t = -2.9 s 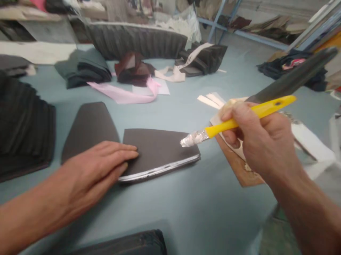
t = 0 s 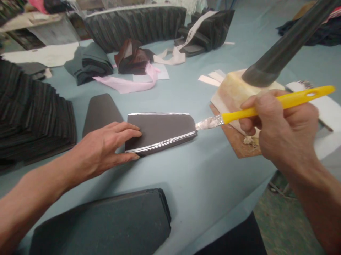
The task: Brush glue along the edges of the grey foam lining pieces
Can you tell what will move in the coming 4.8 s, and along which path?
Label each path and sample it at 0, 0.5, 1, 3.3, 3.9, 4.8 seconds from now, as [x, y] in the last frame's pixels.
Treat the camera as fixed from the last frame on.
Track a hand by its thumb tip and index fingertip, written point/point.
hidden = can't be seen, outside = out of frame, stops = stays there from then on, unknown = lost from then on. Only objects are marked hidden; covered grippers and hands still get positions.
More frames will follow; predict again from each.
yellow-handled glue brush: [256, 111] [256, 123] [309, 152] [213, 170] [206, 156] [209, 161]
grey foam lining piece: [160, 130] [160, 129] [156, 124] [156, 135] [156, 137] [157, 139]
left hand: [140, 154]/[140, 136] [130, 147]/[139, 133] [132, 130]/[127, 127] [125, 156]/[130, 147] [128, 162]/[133, 147] [131, 164]/[135, 148]
right hand: [247, 92]/[243, 110] [259, 108]/[257, 122] [307, 156]/[274, 148] [189, 188]/[190, 186] [180, 172]/[178, 176] [188, 173]/[183, 179]

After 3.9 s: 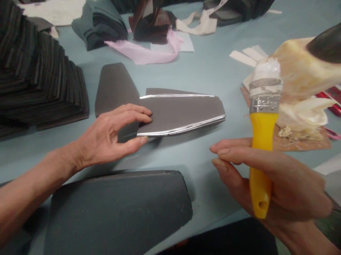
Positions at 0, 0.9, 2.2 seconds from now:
yellow-handled glue brush: [263, 136] [260, 144] [261, 148]
right hand: [214, 154]/[213, 158] [219, 156]/[216, 162] [220, 161]/[216, 167]

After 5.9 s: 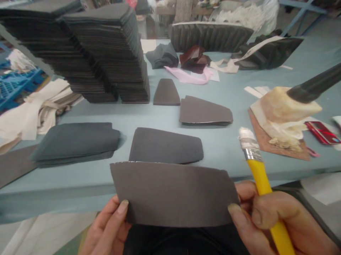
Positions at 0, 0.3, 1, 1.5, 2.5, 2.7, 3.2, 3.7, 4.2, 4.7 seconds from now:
yellow-handled glue brush: hidden [257, 183] [228, 144] [223, 141] [217, 140] stops
grey foam lining piece: [176, 195] [172, 185] [168, 140] [169, 145] stops
left hand: [125, 200]/[127, 192] [121, 195]/[113, 188] [134, 143]/[131, 138] [138, 150]/[135, 146] [137, 152]/[138, 149] [137, 152]/[137, 151] [138, 153]/[139, 152] stops

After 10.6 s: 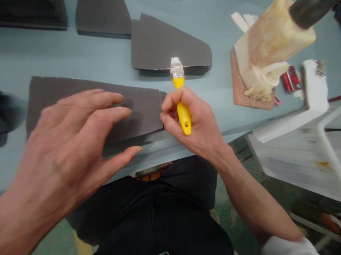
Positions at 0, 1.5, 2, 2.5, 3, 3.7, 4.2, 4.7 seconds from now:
yellow-handled glue brush: [181, 96] [182, 98] [181, 98] [192, 95] [194, 106] [188, 101] stops
grey foam lining piece: [96, 110] [95, 116] [94, 116] [92, 119] stops
right hand: [164, 119]/[166, 113] [165, 119]/[166, 114] [165, 121]/[166, 115] [172, 118]/[174, 116] [172, 117]/[178, 117] [166, 107]/[175, 108] [168, 106]/[175, 107] [168, 104]/[175, 106]

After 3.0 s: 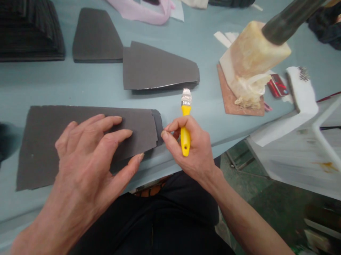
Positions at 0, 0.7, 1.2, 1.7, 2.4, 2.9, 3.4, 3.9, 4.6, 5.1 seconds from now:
yellow-handled glue brush: [185, 122] [179, 117] [179, 117] [179, 117] [178, 118] [174, 118] [158, 100] [142, 106] [105, 115] [113, 111]
grey foam lining piece: [90, 143] [90, 142] [90, 142] [91, 142] [92, 144] [104, 143] stops
left hand: [134, 154]/[132, 137] [130, 156]/[136, 141] [132, 156]/[135, 144] [133, 157]/[135, 147] [129, 156]/[134, 147] [127, 158]/[135, 148] [122, 157]/[126, 144] [126, 157]/[122, 142] [59, 144]/[73, 126] [69, 144]/[79, 122]
right hand: [165, 134]/[171, 133] [159, 124]/[167, 124] [160, 123]/[167, 124] [160, 122]/[168, 123] [155, 122]/[165, 123] [149, 125]/[164, 126] [135, 125]/[143, 122] [123, 128]/[134, 122] [92, 139]/[83, 139] [102, 135]/[95, 135]

